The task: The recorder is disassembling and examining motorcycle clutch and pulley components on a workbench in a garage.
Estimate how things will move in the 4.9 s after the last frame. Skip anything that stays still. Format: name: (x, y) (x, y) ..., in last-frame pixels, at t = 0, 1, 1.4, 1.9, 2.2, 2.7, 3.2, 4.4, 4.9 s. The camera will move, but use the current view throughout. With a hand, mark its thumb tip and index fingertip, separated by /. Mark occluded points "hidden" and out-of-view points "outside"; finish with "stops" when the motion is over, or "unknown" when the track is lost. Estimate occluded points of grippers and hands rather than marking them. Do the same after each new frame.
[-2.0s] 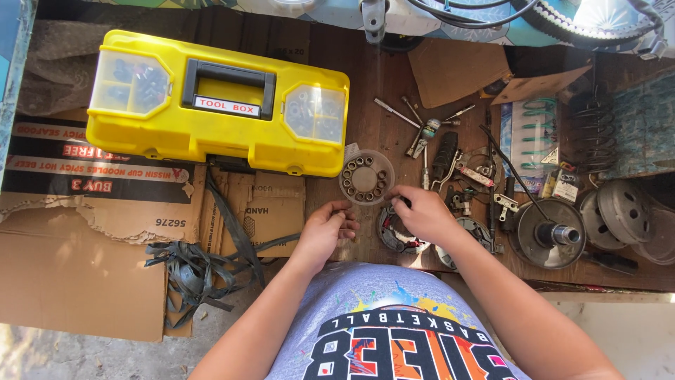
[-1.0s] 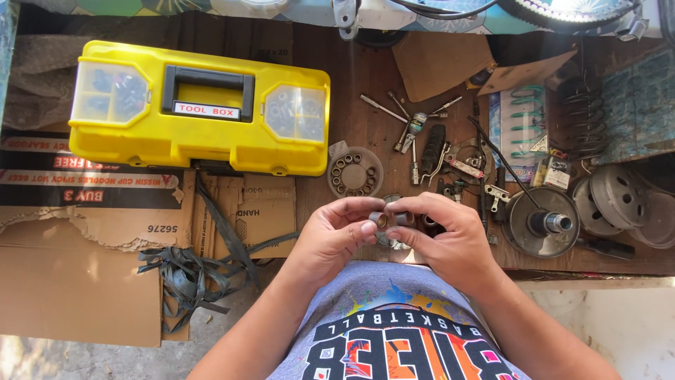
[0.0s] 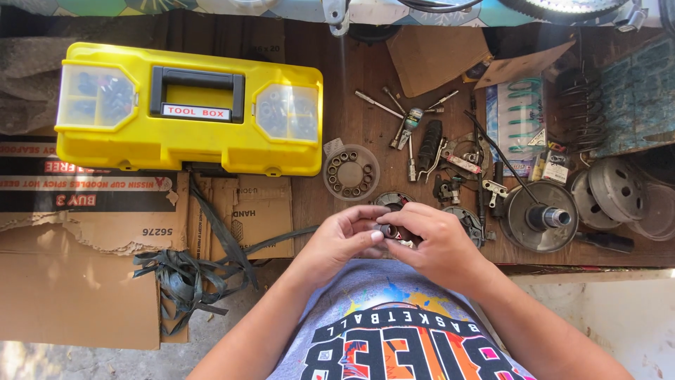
gray roller weight: (387, 229) (382, 158) hidden hidden hidden (399, 171) (418, 190) (407, 219) (399, 215)
gray roller weight: hidden hidden hidden hidden hidden hidden (358, 181) (392, 214) (385, 213)
left hand: (378, 234)/(386, 213) (354, 204)/(351, 185) (344, 185)/(350, 161) (348, 193)/(354, 179) (344, 188)/(349, 170) (345, 190)/(346, 169) (366, 187)/(366, 173) (389, 222)/(391, 200) (381, 213)/(397, 196)
right hand: (388, 240)/(384, 217) (380, 167)/(378, 150) (368, 180)/(364, 163) (378, 169)/(376, 157) (360, 187)/(360, 169) (397, 178)/(399, 164) (414, 200)/(408, 186) (401, 231)/(407, 204) (399, 230)/(407, 201)

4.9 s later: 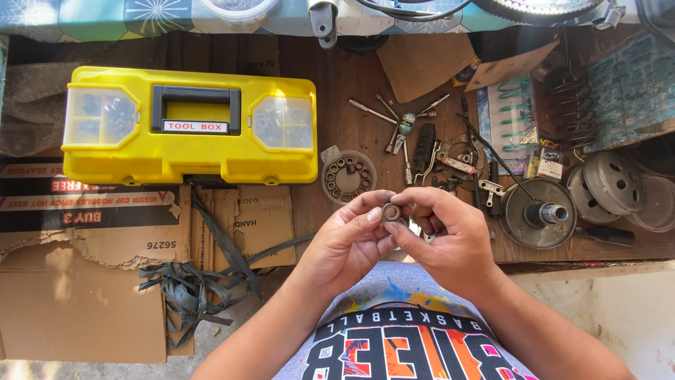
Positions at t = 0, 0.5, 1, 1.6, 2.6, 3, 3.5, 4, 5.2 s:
round translucent plastic lid: (241, 8) (241, 8) (241, 8) outside outside outside outside outside (263, 14)
gray roller weight: (391, 212) (382, 213) hidden hidden hidden hidden hidden hidden (396, 225)
gray roller weight: (379, 211) (373, 211) (299, 173) hidden hidden hidden hidden hidden hidden
left hand: (373, 211)/(389, 194) (365, 216)/(371, 198) (307, 181)/(298, 160) (271, 10)/outside outside outside outside (263, 7)/outside (389, 240)/(386, 217)
right hand: (392, 227)/(398, 198) (382, 229)/(384, 200) (392, 217)/(384, 202) (404, 213)/(393, 210) (282, 20)/outside outside outside (354, 81)/(365, 54) (405, 233)/(400, 212)

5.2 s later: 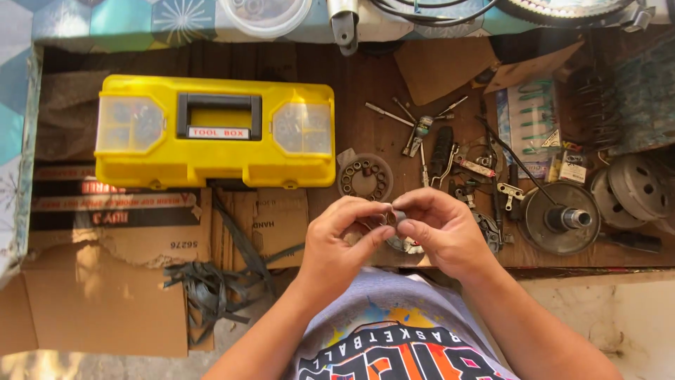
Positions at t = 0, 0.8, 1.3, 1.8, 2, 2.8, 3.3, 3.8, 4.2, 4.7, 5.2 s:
small clear tub of roller weights: (365, 178) (365, 178) (352, 177) (361, 178) (363, 190) (363, 210) (366, 194) stops
gray roller weight: (397, 217) (360, 175) hidden hidden hidden hidden hidden hidden hidden hidden hidden
left hand: (388, 232)/(385, 209) (338, 243)/(330, 223) (357, 208)/(357, 186) (358, 214)/(360, 198) (362, 226)/(363, 204) (376, 241)/(372, 217) (439, 259)/(442, 226) (474, 267)/(486, 237) (477, 275)/(490, 252) (467, 274)/(467, 255) (464, 289)/(459, 265)
right hand: (406, 225)/(401, 204) (368, 182)/(361, 167) (377, 181)/(369, 168) (467, 211)/(468, 201) (497, 200)/(497, 187) (544, 193)/(536, 182) (516, 256)/(520, 239) (524, 274)/(530, 255) (518, 310)/(520, 298) (505, 325)/(499, 319) (538, 319)/(524, 311)

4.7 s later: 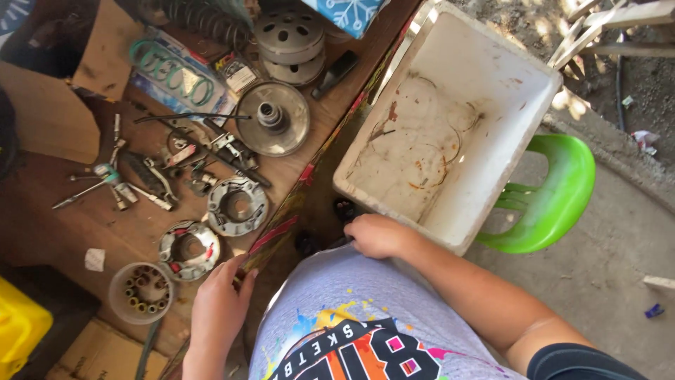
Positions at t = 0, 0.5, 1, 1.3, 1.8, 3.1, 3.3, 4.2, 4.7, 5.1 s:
white foam box: (445, 129) (445, 129) (445, 129) (445, 129) (445, 129) (445, 129) (441, 160) (518, 177) (537, 193) (523, 174)
thin dark metal pin: (386, 132) (386, 132) (386, 132) (386, 132) hidden hidden hidden (219, 222) (294, 217) (276, 229)
left hand: (253, 272)/(243, 256) (268, 282)/(253, 265) (260, 293)/(245, 277) (284, 305)/(274, 287) (290, 318)/(282, 304) (118, 369)/(124, 354) (143, 339)/(148, 327) (233, 233)/(235, 223) (326, 228)/(328, 219) (300, 241)/(300, 233)
right hand: (357, 244)/(355, 240) (381, 204)/(372, 207) (406, 121)/(405, 123) (377, 153)/(382, 151) (380, 164)/(380, 164) (270, 265)/(292, 245) (355, 241)/(373, 221) outside/(668, 243) (506, 222)/(482, 200) (519, 238)/(496, 209)

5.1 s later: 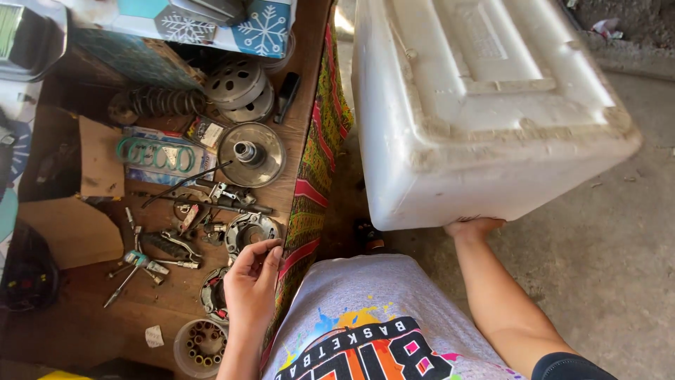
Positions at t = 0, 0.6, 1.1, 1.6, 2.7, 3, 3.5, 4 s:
white foam box: (487, 111) (474, 112) (492, 80) (445, 99) (406, 117) (409, 117) (395, 130) (386, 141)
green plastic chair: (532, 138) (532, 138) (532, 138) (532, 138) (532, 138) (536, 140) (517, 157) (473, 170)
thin dark metal pin: (276, 244) (278, 247) (277, 255) (274, 274) hidden hidden hidden (341, 255)
left hand: (278, 252)/(278, 244) (268, 257)/(270, 249) (266, 262)/(268, 257) (259, 278)/(259, 271) (357, 188)/(354, 207) (358, 196)/(351, 209) (348, 218)/(347, 233) (299, 299)/(312, 285)
right hand: (494, 175)/(468, 156) (517, 189)/(497, 165) (590, 87)/(576, 92) (420, 140)/(452, 120) (429, 192)/(452, 184) (507, 191)/(511, 185) (487, 216)/(486, 210) (396, 182)/(397, 167)

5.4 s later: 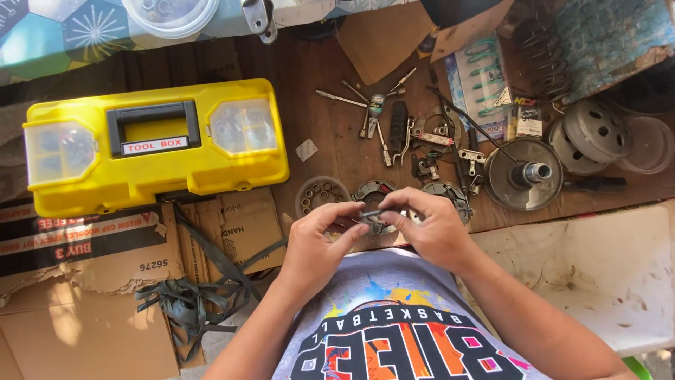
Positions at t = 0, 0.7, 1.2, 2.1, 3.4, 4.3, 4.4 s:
thin dark metal pin: (371, 213) (401, 179) (399, 177) (401, 186) (324, 204) hidden hidden
left hand: (362, 229)/(360, 209) (237, 169)/(178, 140) (291, 191)/(266, 158) (319, 226)/(306, 181) (319, 208)/(320, 196) (328, 209)/(325, 202) (330, 212)/(327, 201)
right hand: (386, 218)/(384, 207) (415, 182)/(411, 177) (412, 176)/(411, 171) (407, 192)/(410, 189) (331, 208)/(335, 202) (442, 173)/(446, 170) (447, 168)/(452, 165)

